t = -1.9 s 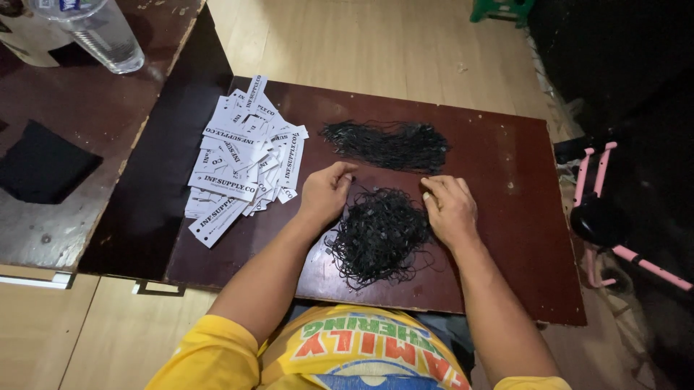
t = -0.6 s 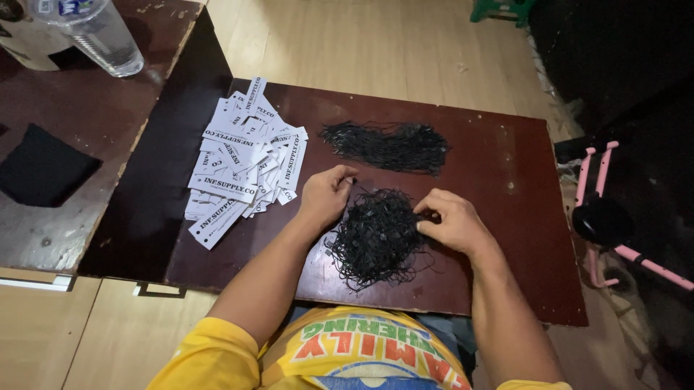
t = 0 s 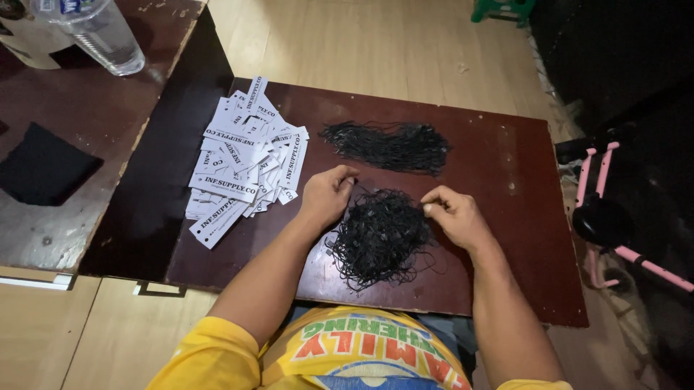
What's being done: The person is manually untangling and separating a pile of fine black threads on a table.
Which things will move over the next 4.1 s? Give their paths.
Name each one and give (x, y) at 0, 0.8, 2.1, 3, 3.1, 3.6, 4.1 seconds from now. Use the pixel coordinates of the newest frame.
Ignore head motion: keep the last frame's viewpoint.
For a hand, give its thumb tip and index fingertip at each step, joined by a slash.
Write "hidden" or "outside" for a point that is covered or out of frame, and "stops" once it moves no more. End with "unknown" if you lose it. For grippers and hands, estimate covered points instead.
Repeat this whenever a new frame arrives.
single black thread: (423, 209) (425, 205) (425, 202) (419, 200) (427, 199) (440, 196) (424, 207)
left hand: (349, 180)/(357, 173) (348, 180)/(358, 173) (351, 182)/(358, 174) (397, 249)/(407, 215) (396, 244)/(405, 217) (394, 232)/(385, 218) (428, 229)/(429, 199)
right hand: (427, 208)/(424, 205) (435, 204)/(428, 195) (436, 194)/(434, 197) (437, 189)/(434, 184) (454, 183)/(451, 179) (479, 179)/(479, 172) (429, 195)/(428, 190)

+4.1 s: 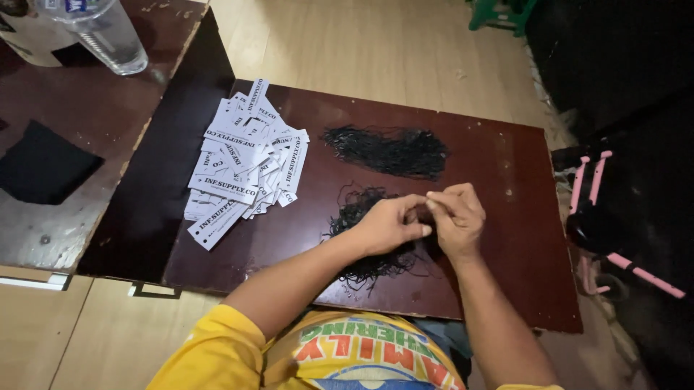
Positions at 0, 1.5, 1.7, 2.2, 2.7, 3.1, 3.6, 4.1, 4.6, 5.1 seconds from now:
single black thread: (424, 211) (385, 180) (384, 181) (390, 183) (388, 179) stops
left hand: (428, 233)/(429, 203) (339, 174)/(332, 172) (333, 172)/(334, 173) (342, 182)/(345, 176) (338, 178)/(340, 171) (337, 178)/(335, 177) (338, 178)/(337, 176) (337, 180)/(338, 174) (345, 180)/(342, 164) (344, 182)/(343, 164)
right hand: (429, 199)/(429, 194) (434, 195)/(432, 191) (435, 196)/(432, 190) (444, 199)/(436, 192) (442, 199)/(434, 194) (442, 200)/(435, 194) (444, 199)/(440, 189) (437, 200)/(434, 191) stops

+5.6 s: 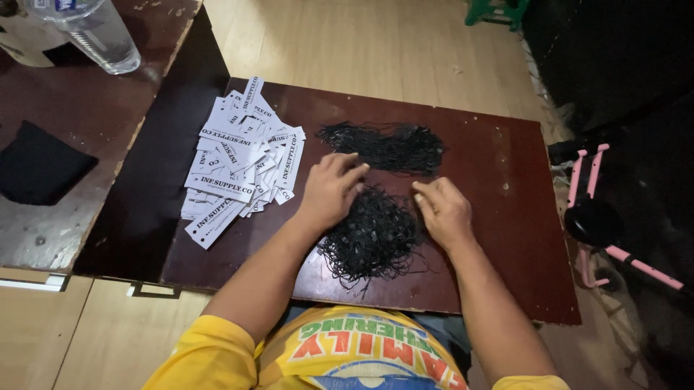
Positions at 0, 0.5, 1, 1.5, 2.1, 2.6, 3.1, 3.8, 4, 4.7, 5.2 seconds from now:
single black thread: hidden hidden (407, 212) (409, 203) (387, 177) (382, 177) (381, 177) (385, 181) (385, 179) (384, 173) (386, 171)
left hand: (361, 185)/(366, 168) (366, 192)/(367, 180) (403, 228)/(408, 183) (384, 198)/(384, 202) (338, 171)/(332, 171) (335, 173)/(328, 172) (326, 171)/(324, 171) (338, 187)/(336, 184) (337, 184)/(335, 181) (339, 180)/(335, 160) (339, 179)/(335, 156)
right hand: (420, 196)/(416, 185) (414, 200)/(414, 199) (408, 206)/(404, 204) (434, 189)/(437, 191) (440, 185)/(440, 182) (430, 189)/(432, 185) (432, 189)/(432, 184) (437, 194)/(430, 190) (438, 194)/(431, 188) (429, 191)/(432, 182) (428, 192)/(433, 180)

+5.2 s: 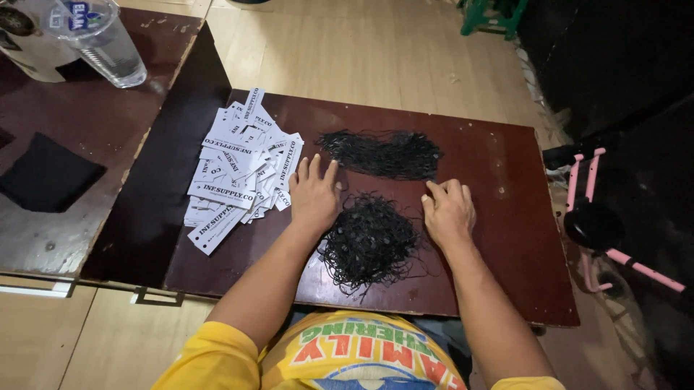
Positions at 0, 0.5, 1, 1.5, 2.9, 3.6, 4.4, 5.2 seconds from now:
single black thread: hidden hidden hidden (387, 200) (404, 204) (402, 199) (401, 206) (410, 205)
left hand: (337, 185)/(333, 164) (361, 200)/(362, 187) (363, 199)/(356, 193) (383, 201)/(381, 198) (378, 215)/(368, 212) (361, 192)/(361, 194) (398, 235)/(396, 187) (384, 208)/(387, 207)
right hand: (425, 197)/(429, 185) (426, 197)/(430, 185) (422, 198)/(423, 186) (396, 206)/(394, 197) (434, 192)/(434, 188) (453, 187)/(452, 187) (406, 205)/(405, 206) (438, 187)/(440, 193)

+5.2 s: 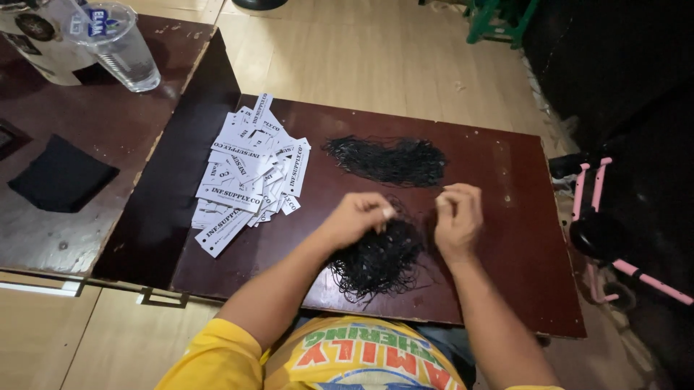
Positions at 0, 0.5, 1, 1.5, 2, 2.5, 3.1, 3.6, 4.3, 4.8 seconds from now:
single black thread: (415, 210) (414, 203) (391, 193) (391, 193) (391, 194) (389, 191) (389, 188) (391, 189) hidden hidden
left hand: (389, 212)/(392, 212) (385, 210)/(382, 207) (348, 185)/(339, 185) (340, 186)/(334, 183) (337, 194)/(335, 191) (334, 192)/(332, 188) (337, 196)/(340, 183) (351, 203)/(350, 197) (378, 208)/(379, 190) (361, 190)/(367, 179)
right hand: (444, 193)/(445, 198) (446, 193)/(447, 194) (437, 200)/(440, 198) (443, 198)/(443, 194) (449, 204)/(442, 198) (446, 205)/(438, 199) (443, 206)/(436, 198) (435, 206)/(430, 201) (410, 209)/(408, 192) (429, 200)/(427, 188)

